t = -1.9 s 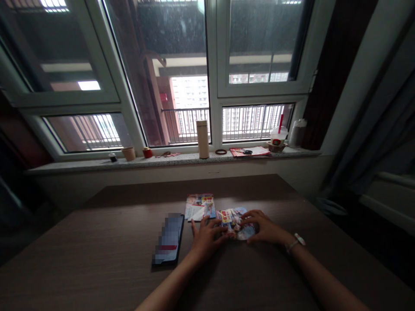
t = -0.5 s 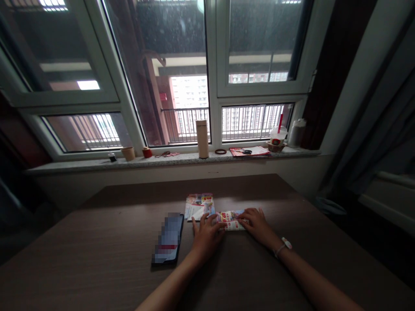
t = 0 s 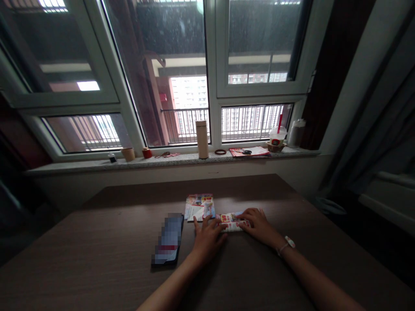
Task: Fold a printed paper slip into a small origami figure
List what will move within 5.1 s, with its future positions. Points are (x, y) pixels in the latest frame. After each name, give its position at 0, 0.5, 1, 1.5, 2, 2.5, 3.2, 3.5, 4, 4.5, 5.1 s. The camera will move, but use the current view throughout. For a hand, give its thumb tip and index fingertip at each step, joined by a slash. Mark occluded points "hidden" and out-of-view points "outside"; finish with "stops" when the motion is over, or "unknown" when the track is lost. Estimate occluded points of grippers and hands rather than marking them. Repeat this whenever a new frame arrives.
left hand: (226, 236)/(228, 227) (227, 236)/(228, 227) (228, 236)/(227, 227) (226, 234)/(227, 225) (228, 236)/(227, 226) (231, 242)/(235, 234) (232, 244)/(234, 236) (230, 240)/(232, 235) (229, 240)/(231, 233) (228, 233)/(228, 223) (231, 230)/(229, 219)

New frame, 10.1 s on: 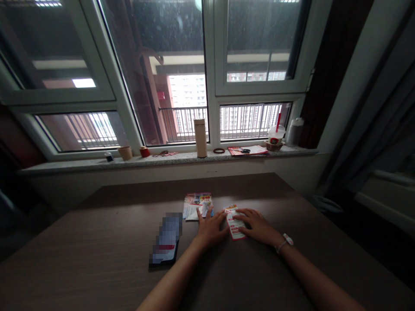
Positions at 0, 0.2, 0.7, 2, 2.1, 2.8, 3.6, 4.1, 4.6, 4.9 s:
right hand: (239, 230)/(233, 217) (239, 229)/(233, 217) (240, 228)/(233, 217) (240, 228)/(236, 218) (241, 222)/(237, 219) (245, 231)/(239, 221) (248, 236)/(241, 221) (246, 226)/(242, 222) (244, 220)/(240, 217) (243, 218)/(239, 214)

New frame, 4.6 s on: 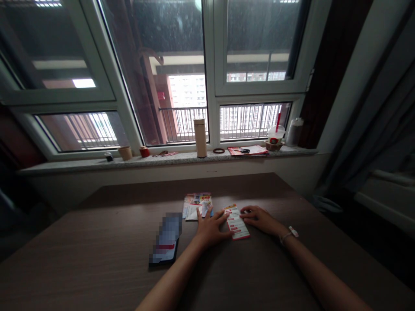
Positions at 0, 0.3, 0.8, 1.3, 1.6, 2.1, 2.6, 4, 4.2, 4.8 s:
right hand: (244, 220)/(240, 217) (243, 218)/(239, 214) (242, 218)/(237, 211) (240, 213)/(235, 207) (239, 215)/(235, 206) (240, 214)/(236, 206) (241, 214)/(238, 215) (246, 234)/(239, 219) stops

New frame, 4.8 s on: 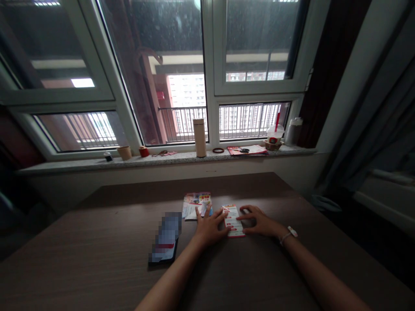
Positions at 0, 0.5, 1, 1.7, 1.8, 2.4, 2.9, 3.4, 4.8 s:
right hand: (244, 233)/(238, 220) (245, 234)/(239, 220) (243, 222)/(239, 217) (239, 213)/(235, 206) (238, 213)/(235, 206) (239, 214)/(236, 209) (240, 222)/(237, 211) (244, 234)/(238, 212) (243, 227)/(240, 220)

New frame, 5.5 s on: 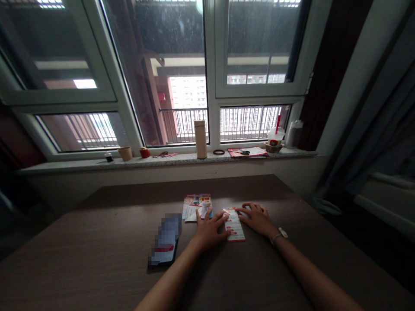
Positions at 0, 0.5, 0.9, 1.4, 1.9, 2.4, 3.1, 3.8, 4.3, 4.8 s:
right hand: (240, 216)/(236, 209) (239, 214)/(236, 207) (239, 215)/(236, 207) (240, 223)/(237, 211) (244, 238)/(238, 214) (246, 241)/(239, 214) (243, 223)/(240, 220) (239, 218)/(236, 208) (240, 220)/(234, 209) (239, 224)/(231, 220)

